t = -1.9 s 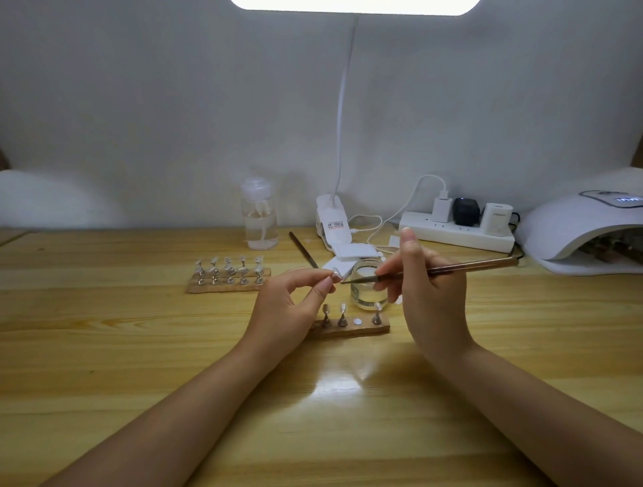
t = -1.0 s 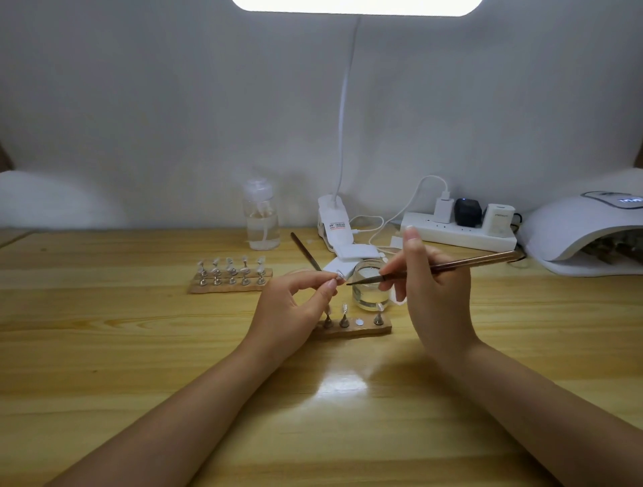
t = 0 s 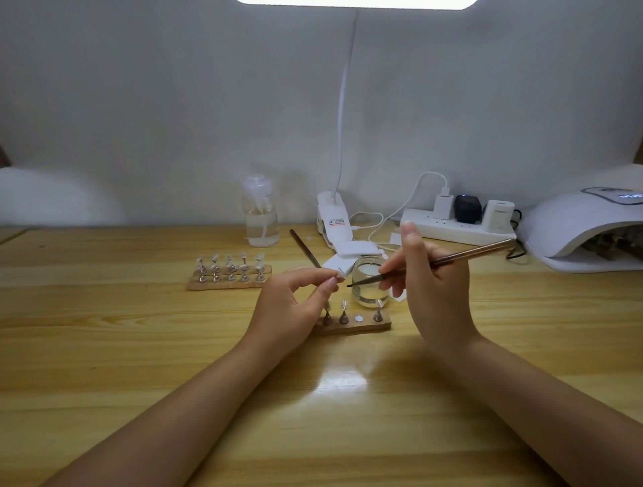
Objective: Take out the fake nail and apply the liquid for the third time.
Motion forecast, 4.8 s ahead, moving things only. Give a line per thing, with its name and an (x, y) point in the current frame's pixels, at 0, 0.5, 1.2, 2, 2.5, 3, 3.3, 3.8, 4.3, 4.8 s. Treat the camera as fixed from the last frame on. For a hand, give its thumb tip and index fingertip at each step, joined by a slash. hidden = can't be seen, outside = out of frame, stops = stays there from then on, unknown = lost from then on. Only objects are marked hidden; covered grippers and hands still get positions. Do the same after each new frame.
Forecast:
brown-handled nail brush: (432, 264) (430, 266) (426, 270) (431, 266) (427, 271) (439, 259) (442, 256) (389, 281) (396, 278) (395, 295)
fake nail on metal peg: (338, 278) (336, 277) (336, 277) (335, 278) (334, 277) (333, 267) (337, 273) (344, 280) (351, 284) (359, 309)
left hand: (337, 280)/(348, 271) (334, 278)/(346, 270) (338, 282)/(343, 272) (336, 283)/(341, 279) (335, 280)/(341, 275) (331, 272)/(343, 261) (335, 281)/(342, 267) (343, 290)/(353, 275) (352, 298)/(354, 275) (359, 322)/(353, 271)
right hand: (407, 226)/(378, 267) (404, 228)/(374, 268) (398, 230)/(368, 262) (403, 230)/(372, 266) (403, 231)/(374, 274) (457, 216)/(384, 248) (454, 216)/(391, 244) (336, 292)/(347, 259) (348, 280)/(356, 256) (354, 305)/(358, 285)

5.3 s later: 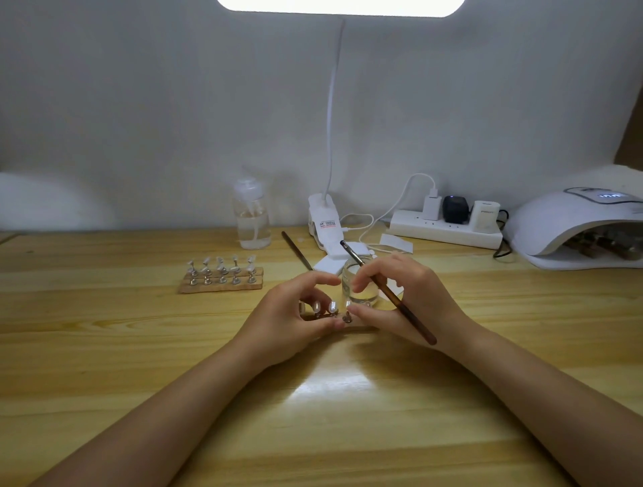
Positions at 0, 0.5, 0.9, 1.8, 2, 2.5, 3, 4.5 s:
brown-handled nail brush: (388, 292) (389, 298) (385, 301) (404, 278) (429, 250) (385, 237) (416, 226) (411, 271)
fake nail on metal peg: (360, 311) (357, 310) (355, 310) (335, 287) (335, 286) (335, 285) (334, 285) (327, 278)
left hand: (346, 324)/(345, 280) (336, 321)/(336, 278) (337, 320)/(335, 279) (344, 295)/(346, 287) (343, 296)/(344, 284) (343, 295)/(344, 287) (341, 292)/(342, 282) (326, 286)/(334, 275)
right hand: (348, 308)/(352, 286) (351, 310)/(351, 291) (350, 311)/(348, 294) (367, 254)/(354, 252) (417, 217)/(380, 233) (351, 222)/(372, 248) (394, 196)/(401, 233) (377, 229)/(358, 259)

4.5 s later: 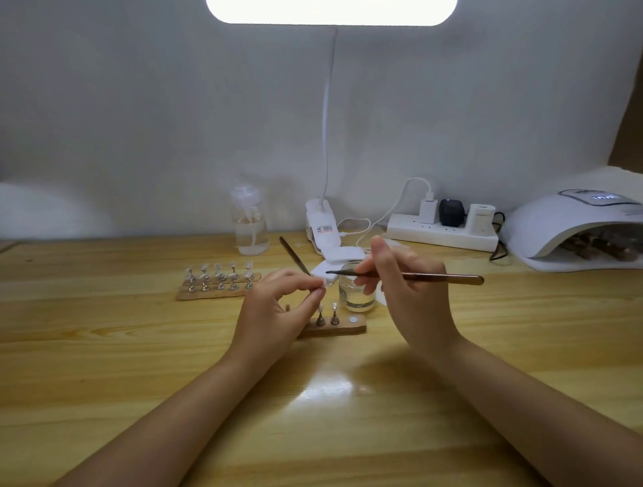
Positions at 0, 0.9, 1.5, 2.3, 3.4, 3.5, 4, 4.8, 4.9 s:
brown-handled nail brush: (405, 276) (404, 279) (410, 275) (420, 271) (403, 282) (405, 282) (405, 283) (402, 278) (398, 280)
right hand: (371, 235)/(353, 265) (378, 234)/(353, 275) (389, 237)/(359, 278) (402, 230)/(367, 270) (377, 236)/(349, 278) (381, 240)/(351, 281) (378, 234)/(349, 281) (382, 239)/(349, 271) (375, 241)/(345, 274)

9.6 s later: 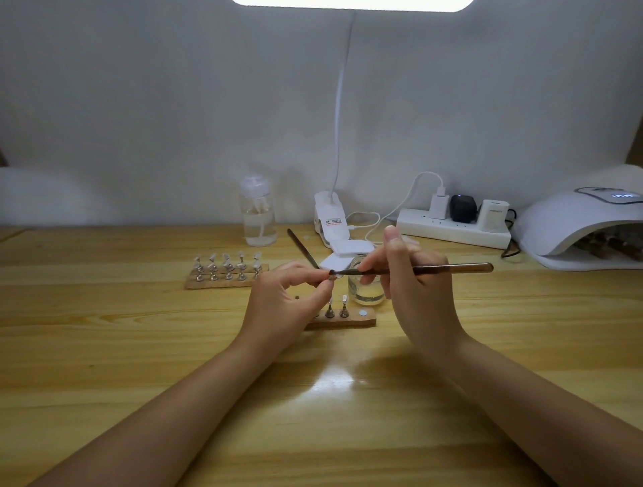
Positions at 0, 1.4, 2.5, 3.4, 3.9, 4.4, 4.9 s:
brown-handled nail brush: (412, 269) (426, 269) (422, 269) (422, 272) (419, 275) (416, 278) (422, 276)
right hand: (387, 225)/(357, 267) (403, 226)/(369, 266) (400, 228)/(368, 267) (402, 231)/(367, 273) (396, 234)/(363, 274) stops

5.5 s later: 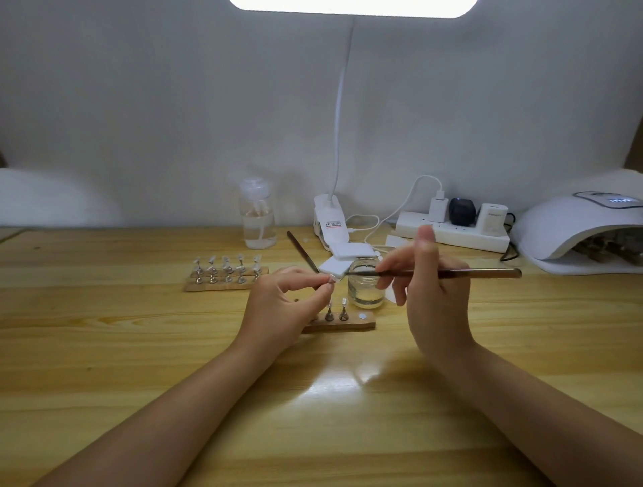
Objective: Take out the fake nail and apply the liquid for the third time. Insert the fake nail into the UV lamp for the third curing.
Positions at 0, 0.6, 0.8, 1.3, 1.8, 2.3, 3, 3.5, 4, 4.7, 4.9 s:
brown-handled nail brush: (433, 273) (381, 284) (381, 286) (394, 283) (394, 297) (441, 262) (412, 327) (394, 315) stops
fake nail on metal peg: (344, 311) (344, 311) (344, 311) (344, 311) (344, 311) (344, 311) (345, 291) (476, 227) outside (614, 246) (608, 249)
fake nail on metal peg: (332, 280) (336, 282) (337, 285) (347, 285) (362, 309) (361, 311) (362, 289) (487, 224) outside (617, 247) (611, 250)
single-row wooden nail holder: (330, 323) (330, 323) (330, 323) (330, 323) (329, 322) (329, 321) (331, 305) (454, 248) outside (597, 256) (594, 261)
wooden holder with fake nails: hidden hidden hidden hidden hidden hidden (621, 251) (621, 251) (626, 251) (632, 250) (638, 255)
left hand: (332, 285)/(340, 277) (337, 290)/(340, 270) (344, 293)/(346, 275) (348, 298)/(345, 263) (329, 327)/(329, 270) (327, 325)/(329, 278) (327, 311)/(322, 272) (455, 256)/(433, 216) (634, 248)/(614, 218) (598, 267)/(588, 246) (588, 270)/(582, 251)
right hand: (425, 226)/(376, 266) (332, 294)/(342, 266) (332, 293)/(344, 266) (346, 284)/(356, 263) (357, 306)/(358, 287) (422, 225)/(398, 239) (409, 297)/(377, 288) (492, 246)/(479, 247) (633, 270)/(625, 265) (620, 264)/(613, 265) (618, 261)/(633, 268)

